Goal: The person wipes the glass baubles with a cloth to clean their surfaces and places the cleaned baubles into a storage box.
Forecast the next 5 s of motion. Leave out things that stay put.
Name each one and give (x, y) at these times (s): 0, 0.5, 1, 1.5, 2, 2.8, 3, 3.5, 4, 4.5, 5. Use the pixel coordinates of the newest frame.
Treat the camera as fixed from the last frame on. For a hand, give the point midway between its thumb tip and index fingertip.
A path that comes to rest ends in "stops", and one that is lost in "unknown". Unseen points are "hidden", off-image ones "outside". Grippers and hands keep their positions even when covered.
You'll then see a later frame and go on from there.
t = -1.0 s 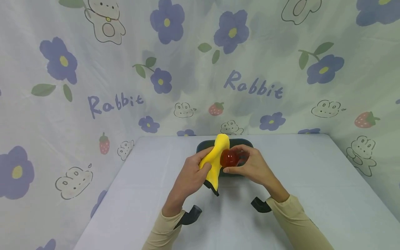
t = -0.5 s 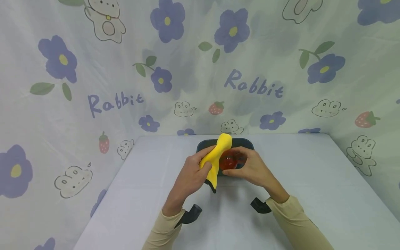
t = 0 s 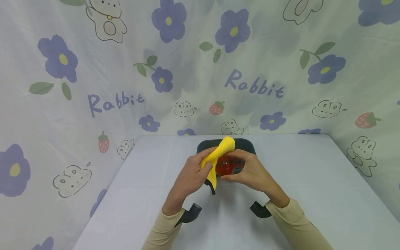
yellow cloth with dark trim: (214, 159) (212, 163) (216, 168) (216, 168) (216, 169) (212, 173) (210, 180) (201, 198) (199, 200) stops
red glass bauble: (225, 167) (223, 166) (224, 161) (226, 158) (228, 156) (238, 148) (238, 146) (237, 146) (228, 145) (217, 147) (211, 151)
left hand: (208, 157) (207, 157) (207, 157) (207, 158) (207, 158) (194, 161) (190, 167) (184, 187) (180, 189) stops
right hand: (215, 169) (215, 168) (217, 163) (219, 159) (222, 156) (233, 148) (233, 147) (231, 146) (222, 145) (211, 149) (205, 152)

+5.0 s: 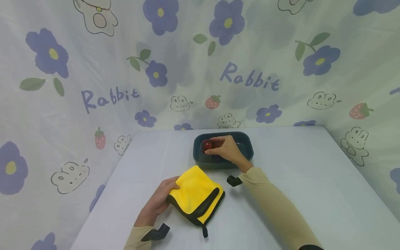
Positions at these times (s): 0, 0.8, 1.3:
red glass bauble: (208, 146) (203, 149) (202, 152)
right hand: (201, 146) (196, 151) (194, 154)

